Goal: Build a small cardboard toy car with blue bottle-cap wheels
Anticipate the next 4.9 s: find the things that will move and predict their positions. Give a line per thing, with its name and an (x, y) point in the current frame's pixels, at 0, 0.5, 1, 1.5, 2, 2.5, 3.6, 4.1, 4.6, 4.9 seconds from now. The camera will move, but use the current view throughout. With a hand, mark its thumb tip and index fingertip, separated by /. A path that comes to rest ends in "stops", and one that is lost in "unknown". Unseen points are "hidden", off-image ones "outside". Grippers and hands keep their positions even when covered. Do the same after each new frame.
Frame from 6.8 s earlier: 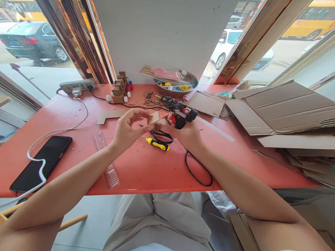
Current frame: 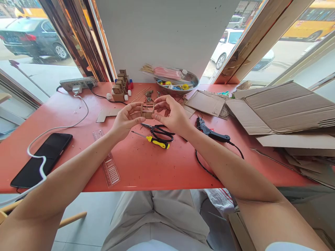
small folded cardboard bracket: (148, 112) (151, 118) stops
black scissors: (159, 131) (159, 131) (155, 129) (152, 133) (151, 140) (152, 146) (161, 146) stops
yellow and black screwdriver: (156, 142) (156, 142) (156, 142) (151, 141) (154, 149) (154, 155) (159, 156) stops
left hand: (146, 119)/(142, 105) (144, 118)/(142, 103) (137, 114)/(135, 110) (131, 114)/(132, 115) (132, 117)/(133, 118) (130, 116)/(131, 119) (131, 121)/(136, 123) stops
right hand: (146, 116)/(151, 105) (150, 120)/(151, 112) (152, 128)/(153, 126) (151, 145)/(149, 142) (154, 153)/(151, 152) (154, 159)/(150, 156) (143, 91)/(140, 95) (139, 93)/(136, 97) (130, 98)/(131, 97) (136, 80)/(132, 81)

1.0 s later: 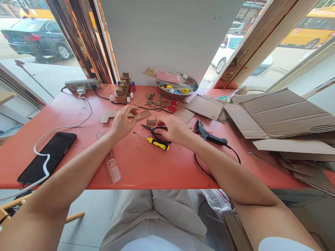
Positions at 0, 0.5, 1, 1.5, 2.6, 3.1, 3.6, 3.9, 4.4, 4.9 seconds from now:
black scissors: (156, 131) (153, 135) (152, 142) (152, 148) (161, 147) stops
yellow and black screwdriver: (157, 143) (152, 142) (154, 151) (155, 156) (159, 157) stops
thin wooden stick: hidden hidden hidden hidden hidden hidden hidden (138, 84) (159, 103) (167, 112)
left hand: (139, 116)/(137, 112) (133, 116)/(133, 116) (134, 119)/(135, 119) (132, 118)/(132, 121) (133, 123)/(137, 125) (132, 121)/(137, 124) (133, 122)/(137, 125) (133, 122)/(137, 124) (138, 125)/(142, 118) (146, 125)/(146, 114)
right hand: (153, 130)/(154, 128) (152, 147)/(149, 143) (154, 154)/(152, 153) (155, 160)/(151, 156) (145, 94)/(142, 98) (141, 95)/(137, 100) (132, 100)/(133, 99) (138, 83)/(135, 84) (158, 96)/(167, 98) (170, 109)/(176, 112)

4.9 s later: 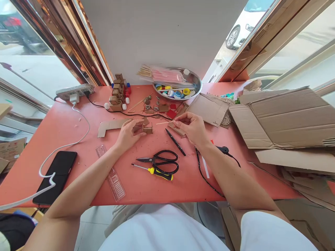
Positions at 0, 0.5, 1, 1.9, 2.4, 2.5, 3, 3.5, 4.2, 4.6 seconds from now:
small folded cardboard bracket: (148, 128) (144, 127) (149, 133) (150, 134) stops
thin wooden stick: (165, 123) (160, 126) (157, 132) (155, 134) (153, 135) (153, 136) (149, 135) stops
left hand: (144, 132)/(144, 121) (144, 132)/(139, 120) (148, 136)/(144, 127) (148, 137)/(146, 129) (147, 138)/(146, 131) (147, 139)/(146, 133) (144, 138)/(144, 132) (148, 140)/(144, 126) (109, 107)/(106, 108) (111, 110)/(110, 108)
right hand: (168, 122)/(175, 122) (163, 125)/(171, 126) (156, 131)/(161, 132) (159, 134)/(157, 137) (159, 135)/(156, 139) (159, 136)/(155, 137) (161, 136)/(158, 134) (165, 132)/(162, 129) stops

